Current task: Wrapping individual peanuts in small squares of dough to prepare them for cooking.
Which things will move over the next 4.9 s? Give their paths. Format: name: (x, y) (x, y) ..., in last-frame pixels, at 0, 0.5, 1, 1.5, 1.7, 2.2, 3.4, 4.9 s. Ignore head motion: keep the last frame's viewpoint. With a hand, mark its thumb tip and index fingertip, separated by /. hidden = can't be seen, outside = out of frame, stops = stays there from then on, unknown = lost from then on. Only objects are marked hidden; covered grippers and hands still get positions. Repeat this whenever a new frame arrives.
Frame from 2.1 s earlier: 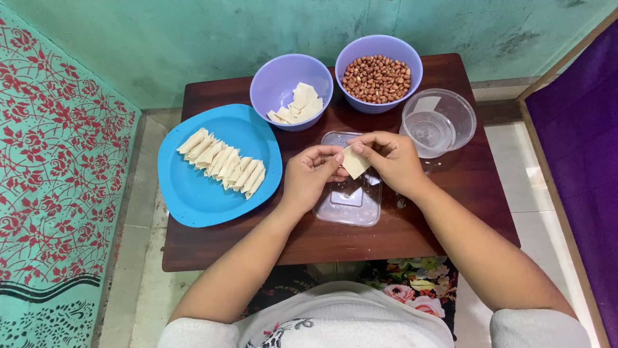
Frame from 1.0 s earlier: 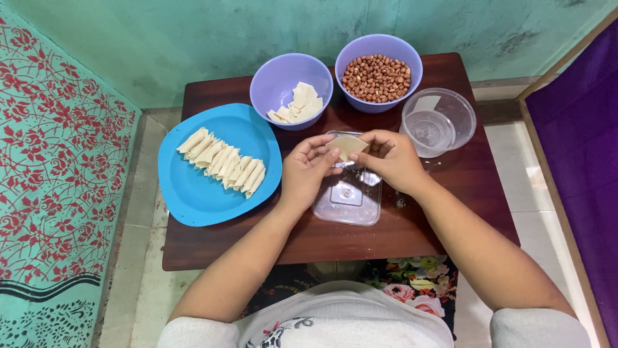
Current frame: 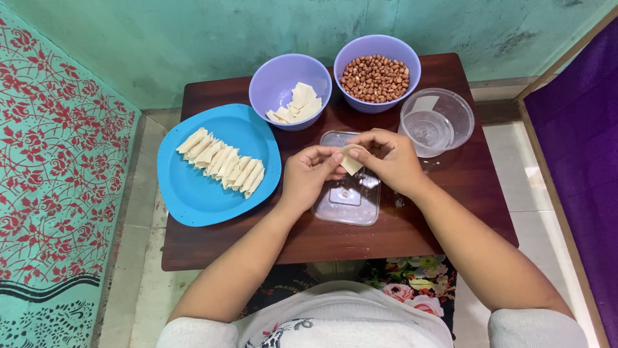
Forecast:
small pale dough square: (351, 160) (344, 150) (347, 147) (346, 152) (349, 152) (347, 155) (347, 154) (351, 159)
left hand: (339, 157)/(339, 151) (327, 141)/(345, 148) (335, 153)/(328, 128) (326, 144)/(336, 143) (336, 155)/(337, 142) (340, 157)/(336, 139) (331, 150)/(333, 143) (339, 156)/(340, 148)
right hand: (350, 154)/(350, 144) (346, 156)/(346, 147) (355, 149)/(353, 129) (345, 160)/(343, 140) (341, 167)/(343, 140) (353, 151)/(353, 130) (350, 157)/(348, 150) (354, 148)/(354, 142)

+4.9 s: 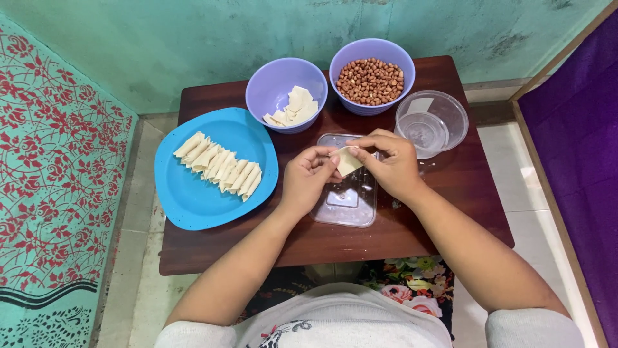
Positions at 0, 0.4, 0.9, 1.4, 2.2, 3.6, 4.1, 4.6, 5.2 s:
small pale dough square: (348, 161) (350, 152) (347, 167) (342, 155) (345, 159) (338, 153) (347, 164) (343, 154) (347, 155)
left hand: (336, 159)/(336, 151) (336, 156)/(335, 148) (337, 162)/(338, 154) (339, 160)/(335, 152) (336, 157)/(334, 144) (338, 159)/(337, 154) (342, 160)/(338, 152) (331, 154)/(328, 140) (337, 162)/(329, 145)

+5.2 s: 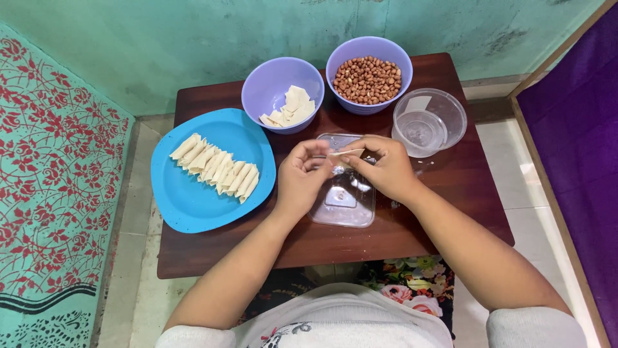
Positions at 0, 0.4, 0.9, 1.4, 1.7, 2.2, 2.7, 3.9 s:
left hand: (335, 162)/(327, 145) (336, 157)/(333, 150) (335, 158)/(334, 151) (333, 156)/(330, 142) (332, 153)/(331, 145) (340, 162)/(336, 153) (335, 152)/(326, 137) (328, 151)/(327, 145)
right hand: (345, 160)/(344, 153) (346, 161)/(343, 155) (347, 155)/(347, 149) (342, 150)/(338, 144) (339, 153)/(337, 140) (343, 148)/(339, 143) (345, 150)/(341, 144) (341, 158)/(341, 131)

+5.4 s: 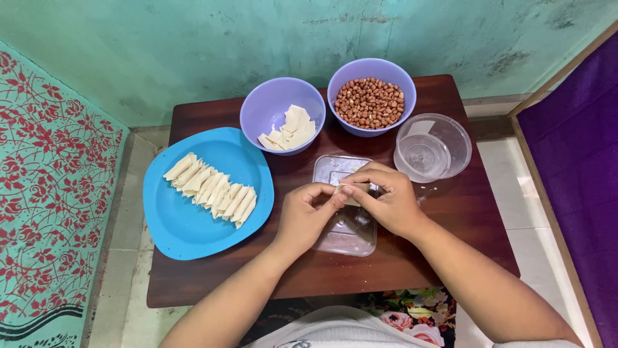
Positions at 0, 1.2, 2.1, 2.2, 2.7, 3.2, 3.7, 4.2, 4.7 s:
small pale dough square: (351, 194) (343, 188) (340, 191) (344, 195) (340, 187) (345, 205) (343, 189) (342, 194) (347, 201)
left hand: (345, 196)/(343, 194) (335, 186)/(331, 179) (334, 185)/(331, 177) (337, 188)/(333, 182) (327, 181)/(326, 178) (336, 189)/(333, 189) (343, 198)/(336, 181) (339, 188)/(331, 173) (339, 195)/(336, 186)

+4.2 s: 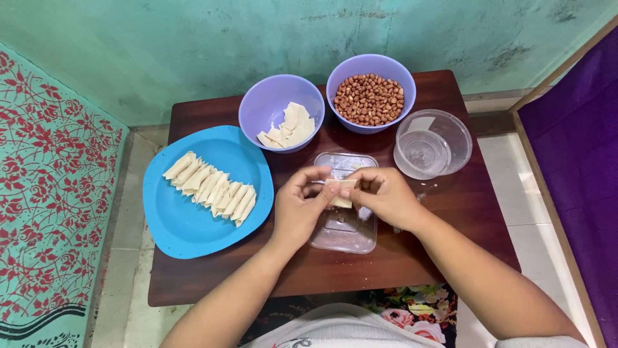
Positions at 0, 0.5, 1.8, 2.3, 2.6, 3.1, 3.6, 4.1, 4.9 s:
small pale dough square: (341, 191) (346, 199) (344, 181) (348, 184) (347, 183) (340, 184) (345, 189) (345, 182) (349, 182)
left hand: (338, 185)/(329, 171) (338, 192)/(334, 184) (335, 184)/(329, 172) (335, 185)/(336, 177) (343, 191)/(337, 177) (336, 186)/(333, 177) (334, 184)/(332, 176) (336, 184)/(336, 177) (340, 189)/(338, 186)
right hand: (345, 195)/(343, 189) (349, 184)/(346, 177) (351, 179)/(348, 170) (346, 187)/(344, 180) (347, 185)/(341, 180) (341, 190)/(341, 164) (350, 178)/(343, 172) (346, 184)/(343, 164) (350, 185)/(349, 178)

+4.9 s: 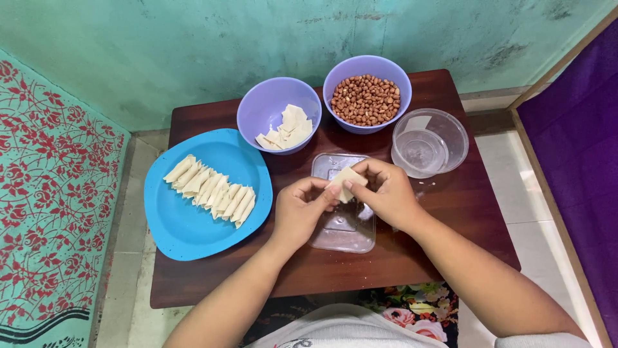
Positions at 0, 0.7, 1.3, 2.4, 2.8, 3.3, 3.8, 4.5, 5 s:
small pale dough square: (347, 183) (339, 182) (342, 191) (341, 204) stops
left hand: (337, 190)/(335, 187) (332, 185)/(326, 169) (331, 184)/(334, 183) (330, 207)/(331, 204) (343, 192)/(344, 183) (349, 90)/(351, 94) (355, 89)/(356, 94) (372, 108)/(366, 107) (332, 206)/(335, 202)
right hand: (348, 186)/(347, 179) (347, 186)/(345, 183) (346, 189)/(339, 174) (347, 203)/(344, 199) (372, 174)/(366, 169) (374, 86)/(374, 90) (373, 87)/(374, 93) (375, 106)/(379, 99) (345, 210)/(343, 205)

